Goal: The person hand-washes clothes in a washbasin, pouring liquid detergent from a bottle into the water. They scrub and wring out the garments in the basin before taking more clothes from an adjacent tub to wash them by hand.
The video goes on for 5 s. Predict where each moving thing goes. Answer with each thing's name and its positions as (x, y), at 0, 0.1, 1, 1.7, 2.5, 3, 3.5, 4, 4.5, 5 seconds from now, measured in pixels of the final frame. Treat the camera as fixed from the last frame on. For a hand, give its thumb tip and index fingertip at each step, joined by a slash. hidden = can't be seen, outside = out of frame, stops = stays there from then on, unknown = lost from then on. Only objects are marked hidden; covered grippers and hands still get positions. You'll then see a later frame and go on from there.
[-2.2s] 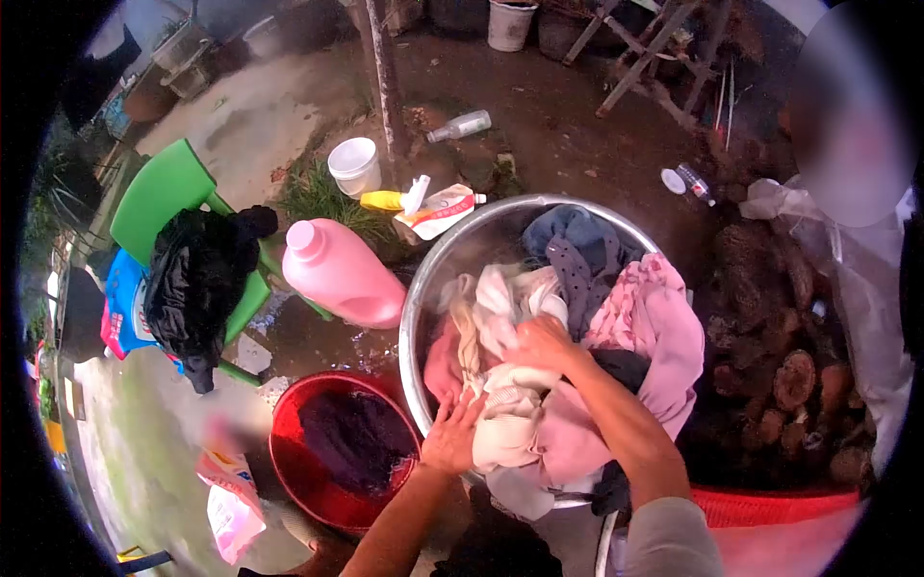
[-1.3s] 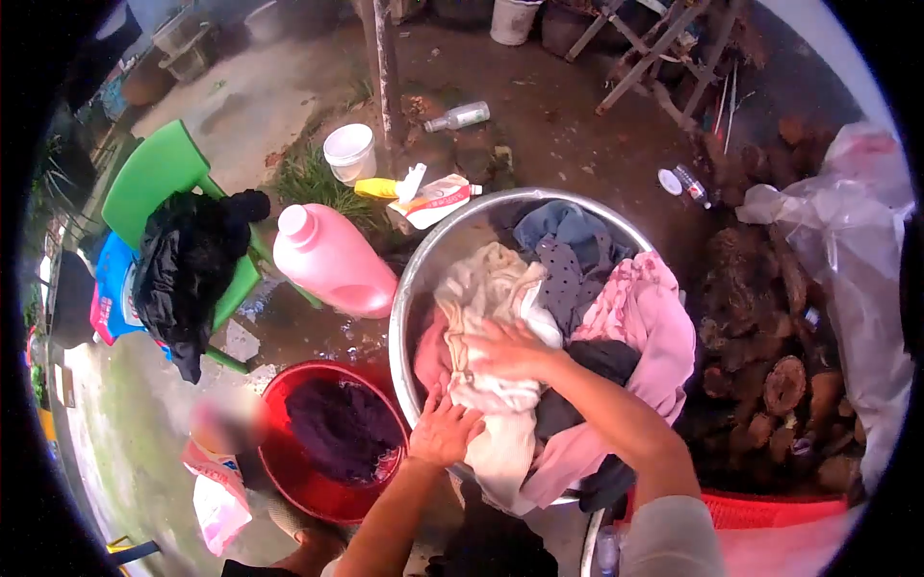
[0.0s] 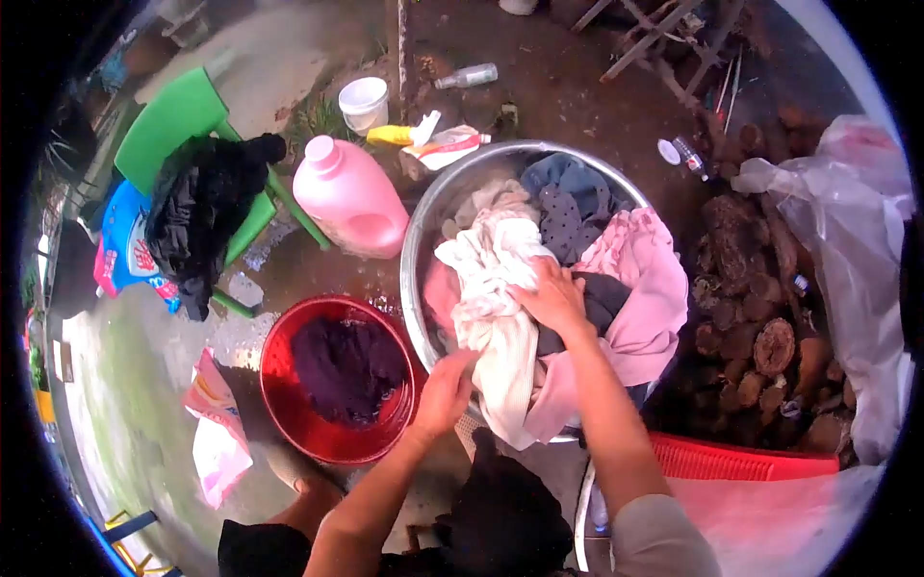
off-white striped garment with small prints: (488, 213) (488, 213) (488, 213) (499, 282) (427, 355) (263, 464) (350, 352) (333, 369) (333, 369) (331, 355)
cream ribbed garment: (504, 368) (504, 368) (504, 368) (504, 368) (504, 368) (504, 368) (491, 335) (580, 364) (598, 196) (530, 214)
white bra: (500, 263) (499, 253) (615, 252) (593, 217) stops
left hand: (468, 375)/(475, 354) (465, 384)/(469, 365) (402, 382)/(404, 368) (386, 335)/(418, 340) (299, 419)/(298, 381) (192, 447)/(181, 424) (339, 407)/(324, 394) (499, 388)/(487, 333) (481, 210)/(469, 181) (398, 327)/(390, 307)
right hand: (516, 289)/(540, 261) (506, 267)/(529, 251) (634, 246)/(653, 231) (419, 373)/(432, 372) (458, 366)/(462, 323) (285, 452)/(252, 432) (498, 346)/(527, 318) (673, 366)/(653, 347) (680, 177)/(685, 156) (499, 295)/(494, 277)

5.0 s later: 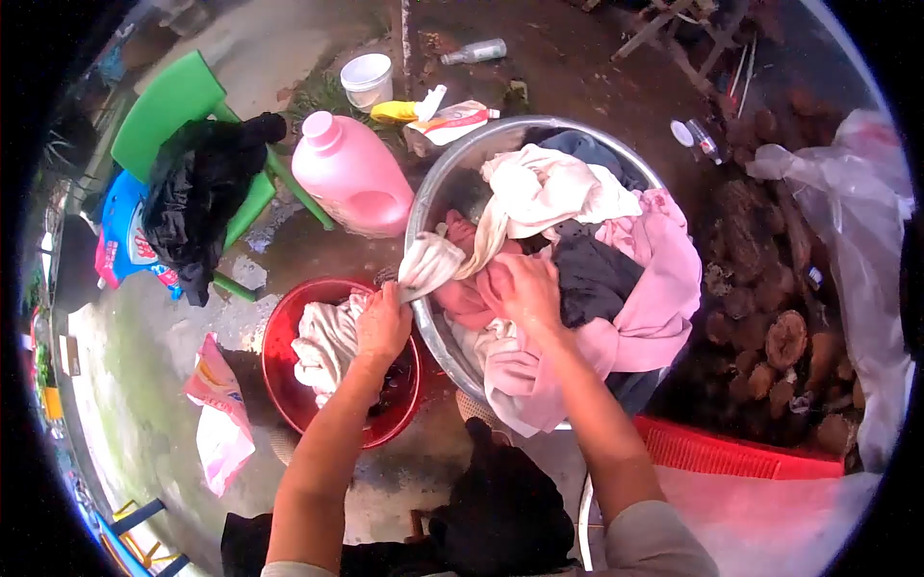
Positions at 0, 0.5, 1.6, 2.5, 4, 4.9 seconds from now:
off-white striped garment with small prints: (332, 339) (339, 355) (342, 368) (363, 397) (392, 367) (392, 367)
dark purple garment: hidden hidden hidden (320, 333) (299, 391) (321, 346)
pink and white detergent bag: (219, 415) (219, 415) (219, 415) (219, 415) (216, 424) (247, 419)
left hand: (402, 308)/(394, 288) (294, 369)/(285, 345) (310, 342)/(311, 339) (328, 343)/(324, 348) (258, 446)/(255, 442) (256, 437)/(258, 441)
right hand: (508, 276)/(503, 256) (566, 210)/(576, 192) (344, 322)/(351, 318) (337, 339)/(350, 312) (354, 409)/(351, 398) (343, 379)/(349, 375)

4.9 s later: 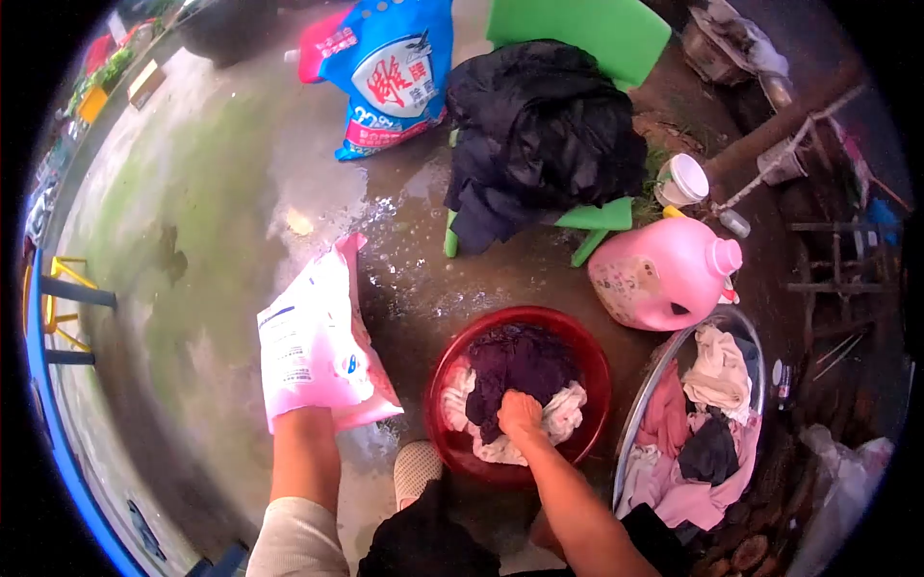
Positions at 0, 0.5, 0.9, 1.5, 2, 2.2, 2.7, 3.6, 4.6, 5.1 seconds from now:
off-white striped garment with small prints: (556, 414) (556, 414) (556, 414) (554, 417) (506, 444) (507, 443) (477, 372) (539, 438) (459, 377) (531, 443)
dark purple garment: (517, 372) (514, 371) (519, 376) (527, 373) (516, 380) (516, 382) (543, 391) (516, 401) (530, 373) (510, 404)
left hand: (316, 372)/(313, 375) (315, 382)/(314, 385) (417, 427)/(426, 438) (514, 409)/(507, 387) (497, 360)/(486, 361) (499, 363)/(494, 360) (521, 423)/(516, 397) (517, 369)/(503, 370) (529, 418)/(529, 389) (521, 368)/(510, 367)
right hand: (503, 409)/(507, 408) (502, 408)/(508, 405) (505, 410)/(507, 402) (529, 391)/(541, 374) (532, 366)/(538, 370) (543, 349)/(547, 358) (544, 414)/(559, 399) (538, 352)/(540, 359) (536, 393)/(556, 382) (548, 357)/(550, 357)

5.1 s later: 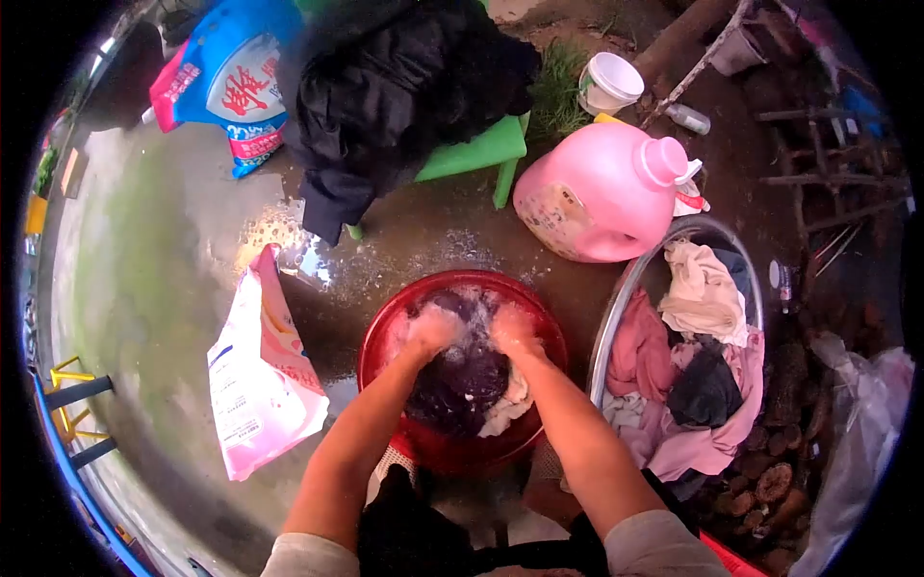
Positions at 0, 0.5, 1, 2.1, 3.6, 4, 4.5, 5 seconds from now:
off-white striped garment with small prints: (505, 407) (490, 371) (463, 327) (472, 391) (467, 397) (466, 366) (468, 381) (474, 388)
dark purple garment: (459, 378) (452, 450) (465, 414) hidden (410, 449) stops
left hand: (465, 335)/(455, 335) (455, 422)/(439, 394) (478, 366)/(458, 373) (483, 443)/(472, 419) (467, 438)/(462, 400) (471, 373)/(462, 350) (481, 360)/(471, 345) (466, 438)/(461, 410)
right hand: (490, 317)/(495, 315) (468, 427)/(481, 417) (484, 332)/(482, 316) (479, 400)/(493, 362) (484, 426)/(502, 399) (479, 354)/(488, 338) (479, 312)/(474, 324) (482, 425)/(497, 401)

